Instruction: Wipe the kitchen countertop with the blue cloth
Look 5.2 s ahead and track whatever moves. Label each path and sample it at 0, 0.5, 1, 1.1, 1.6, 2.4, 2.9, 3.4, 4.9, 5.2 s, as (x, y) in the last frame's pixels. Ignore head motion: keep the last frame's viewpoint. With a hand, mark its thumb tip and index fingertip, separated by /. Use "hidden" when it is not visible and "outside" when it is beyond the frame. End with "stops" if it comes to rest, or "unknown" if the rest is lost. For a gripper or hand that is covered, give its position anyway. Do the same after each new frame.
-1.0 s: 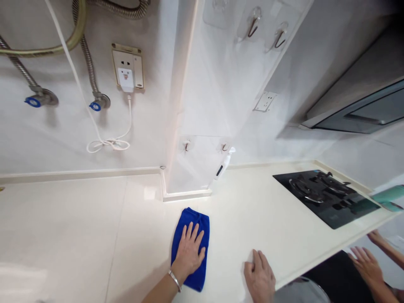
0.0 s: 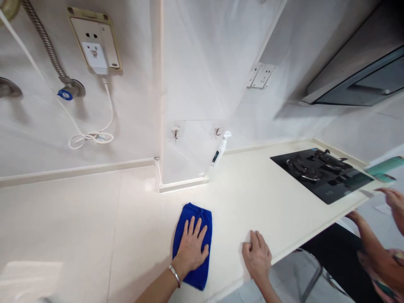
blue cloth: (193, 245) (195, 232) (191, 250) (190, 254) (190, 259) (187, 252) (184, 249) (181, 245) (180, 241) (180, 241)
left hand: (207, 247)/(208, 226) (208, 234)/(209, 218) (202, 250)/(206, 231) (201, 255)/(206, 235) (199, 261)/(205, 241) (192, 263)/(189, 243) (178, 251)/(175, 233) (180, 246)/(178, 226) (168, 250)/(171, 232) (149, 258)/(151, 247)
right hand: (249, 244)/(252, 232) (249, 243)/(252, 232) (250, 244)/(252, 233) (250, 244)/(252, 233) (249, 245)/(252, 234) (195, 232)/(188, 219) (196, 244)/(189, 230) (195, 245)/(186, 227) (197, 244)/(191, 229) (211, 240)/(206, 227)

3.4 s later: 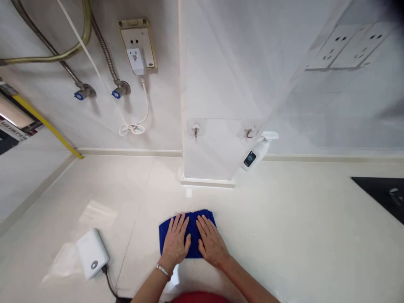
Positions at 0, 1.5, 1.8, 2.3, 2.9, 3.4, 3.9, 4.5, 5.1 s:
blue cloth: (188, 235) (188, 231) (187, 232) (187, 230) (187, 233) (187, 234) (189, 229) (195, 246) (191, 205)
left hand: (187, 235)/(189, 218) (176, 234)/(181, 220) (158, 233)/(163, 225) (171, 236)/(168, 239) (165, 228)/(162, 231) (167, 228)/(168, 222) (186, 229)/(187, 213) (193, 248)/(195, 230) (190, 206)/(192, 193)
right hand: (201, 241)/(196, 222) (204, 241)/(200, 225) (219, 244)/(216, 230) (216, 242)/(212, 231) (220, 245)/(214, 234) (211, 238)/(206, 226) (192, 229)/(189, 212) (201, 248)/(196, 229) (194, 205)/(193, 192)

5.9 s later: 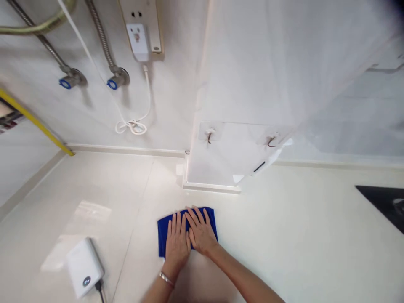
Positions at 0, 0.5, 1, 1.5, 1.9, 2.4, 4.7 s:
blue cloth: (187, 231) (185, 239) (176, 249) (151, 207) (164, 234) (170, 247) (177, 267)
left hand: (185, 233)/(185, 217) (182, 243)/(181, 226) (176, 255)/(173, 235) (160, 217)/(151, 205) (164, 240)/(160, 224) (168, 259)/(165, 241) (174, 279)/(174, 260)
right hand: (191, 230)/(185, 213) (189, 238)/(182, 223) (183, 249)/(172, 232) (153, 206)/(145, 197) (169, 233)/(158, 222) (192, 249)/(179, 238) (202, 272)/(189, 262)

